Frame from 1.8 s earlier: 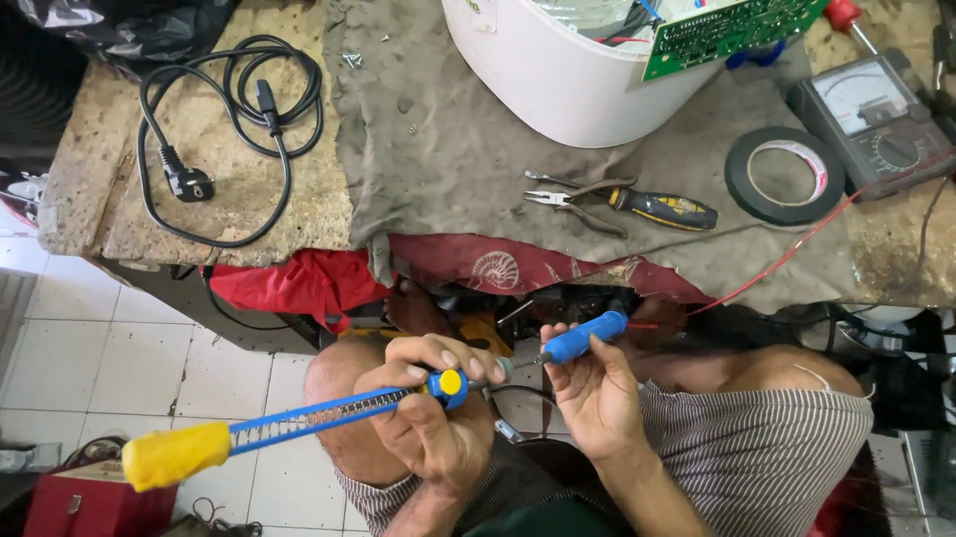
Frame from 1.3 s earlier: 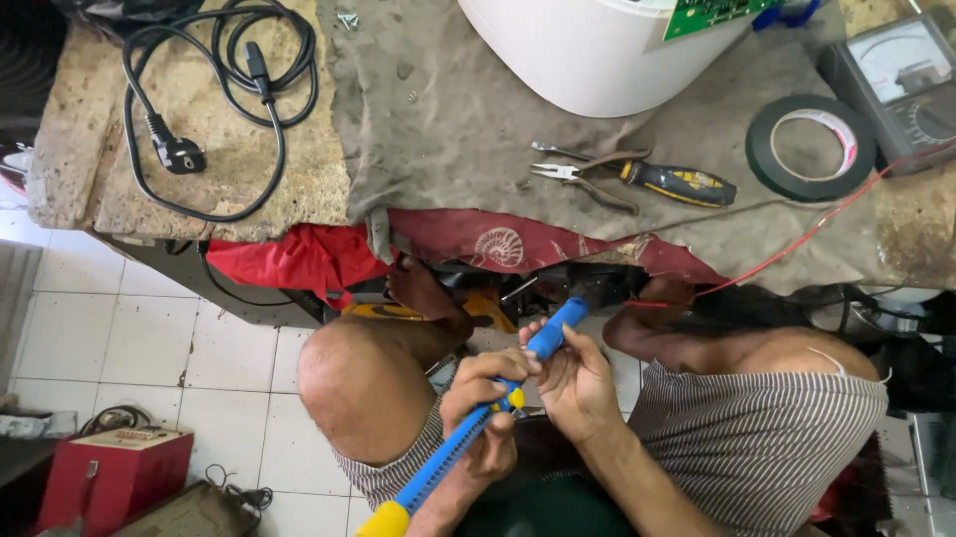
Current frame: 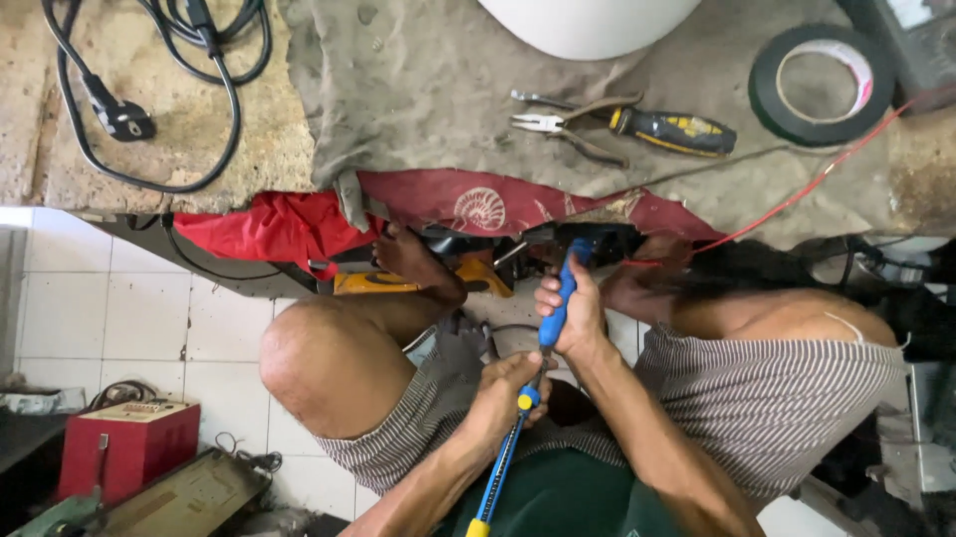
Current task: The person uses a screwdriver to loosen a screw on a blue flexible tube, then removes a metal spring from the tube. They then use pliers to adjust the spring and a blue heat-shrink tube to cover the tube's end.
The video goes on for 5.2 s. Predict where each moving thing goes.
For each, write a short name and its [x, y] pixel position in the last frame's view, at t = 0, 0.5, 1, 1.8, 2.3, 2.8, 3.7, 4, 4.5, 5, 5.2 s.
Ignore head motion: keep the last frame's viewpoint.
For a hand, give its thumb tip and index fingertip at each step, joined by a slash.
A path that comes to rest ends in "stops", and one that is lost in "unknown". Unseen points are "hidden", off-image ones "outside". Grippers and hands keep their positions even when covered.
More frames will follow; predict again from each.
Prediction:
right hand: [570, 254]/[557, 274] [590, 248]/[575, 265] [580, 254]/[562, 273] [576, 271]/[566, 292] [590, 258]/[574, 281] [578, 264]/[560, 280] [582, 262]/[567, 282] [588, 259]/[569, 272] stops

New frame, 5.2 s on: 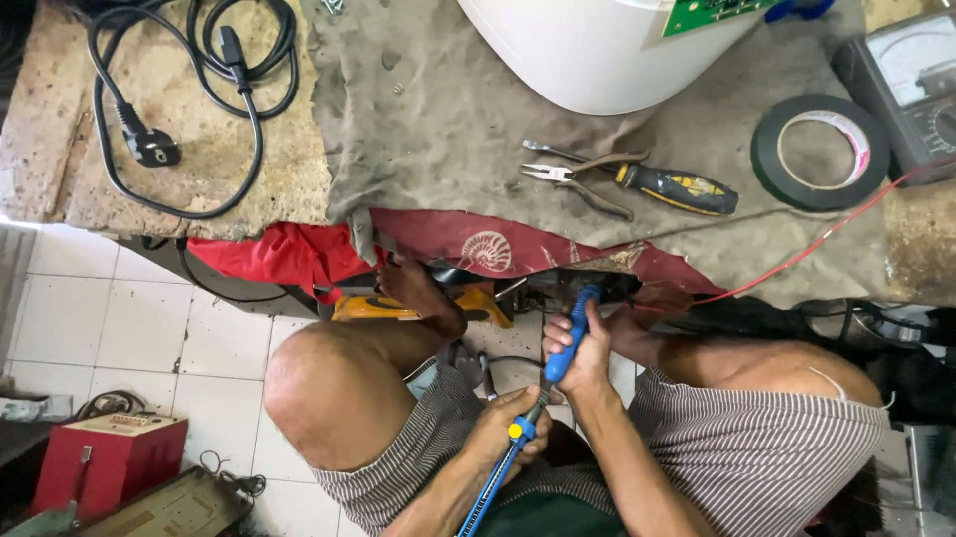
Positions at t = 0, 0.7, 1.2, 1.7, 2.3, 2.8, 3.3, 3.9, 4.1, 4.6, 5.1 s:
blue desoldering pump plunger with yellow cap: [500, 470] [504, 471] [509, 479] [505, 471] [419, 462] [384, 397] [399, 198] [448, 172] [422, 154] [460, 176] [459, 207]
blue ribbed desoldering pump barrel: [572, 334] [571, 339] [577, 332] [574, 334] [586, 367] [646, 244] [648, 228] [685, 209] [648, 170] [666, 124] [666, 124]
left hand: [539, 386]/[556, 400] [540, 389]/[559, 407] [540, 392]/[539, 414] [538, 384]/[557, 397] [438, 381]/[450, 375] [436, 322]/[459, 292] [499, 217]/[521, 179] [536, 196]/[545, 170] [529, 189]/[524, 164] [559, 206]/[555, 182] [556, 242]/[549, 215]
right hand: [590, 300]/[569, 312] [584, 301]/[568, 319] [597, 297]/[577, 310] [594, 298]/[573, 312] [589, 401]/[581, 331] [634, 288]/[642, 223] [669, 263]/[662, 198] [694, 248]/[709, 192] [666, 197]/[662, 165] [567, 198]/[556, 179] [557, 223]/[550, 218]

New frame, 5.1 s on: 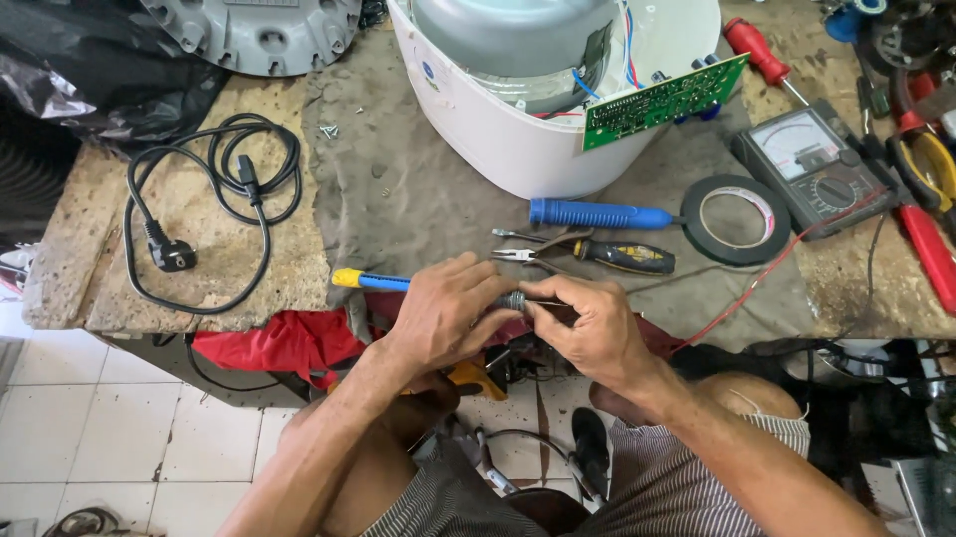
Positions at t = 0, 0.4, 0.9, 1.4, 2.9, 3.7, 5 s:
blue desoldering pump plunger with yellow cap: [439, 291] [441, 282] [460, 266] [467, 263] [469, 251] [462, 243] [471, 253]
left hand: [522, 314]/[515, 292] [524, 306]/[517, 284] [540, 293]/[540, 273] [541, 281]/[539, 265] [538, 265]/[537, 261] [540, 264]/[543, 260] [533, 277]/[538, 254]
right hand: [521, 299]/[515, 294] [530, 294]/[518, 273] [546, 278]/[547, 271] [543, 279]/[541, 263] [548, 271]/[543, 255] [546, 266]/[546, 257] [552, 276]/[545, 251]

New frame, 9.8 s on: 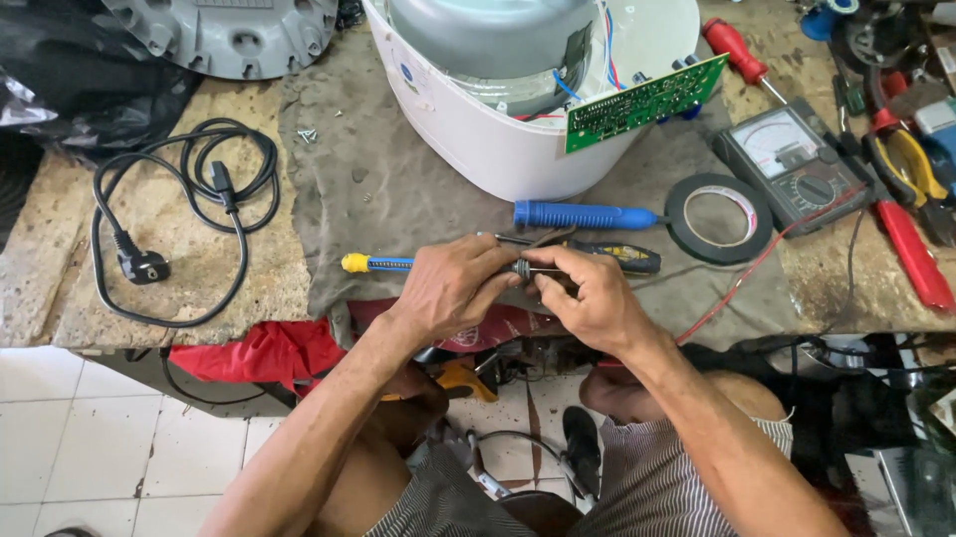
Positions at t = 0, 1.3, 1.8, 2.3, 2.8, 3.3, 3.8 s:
blue desoldering pump plunger with yellow cap: [444, 265] [440, 269] [439, 265] [446, 279] [459, 299] stops
red utility knife: [913, 252] [913, 252] [899, 245] [791, 284] [581, 362] [573, 349] [569, 344]
right hand: [541, 280]/[521, 262] [534, 276]/[525, 254] [894, 267]/[920, 245] unknown

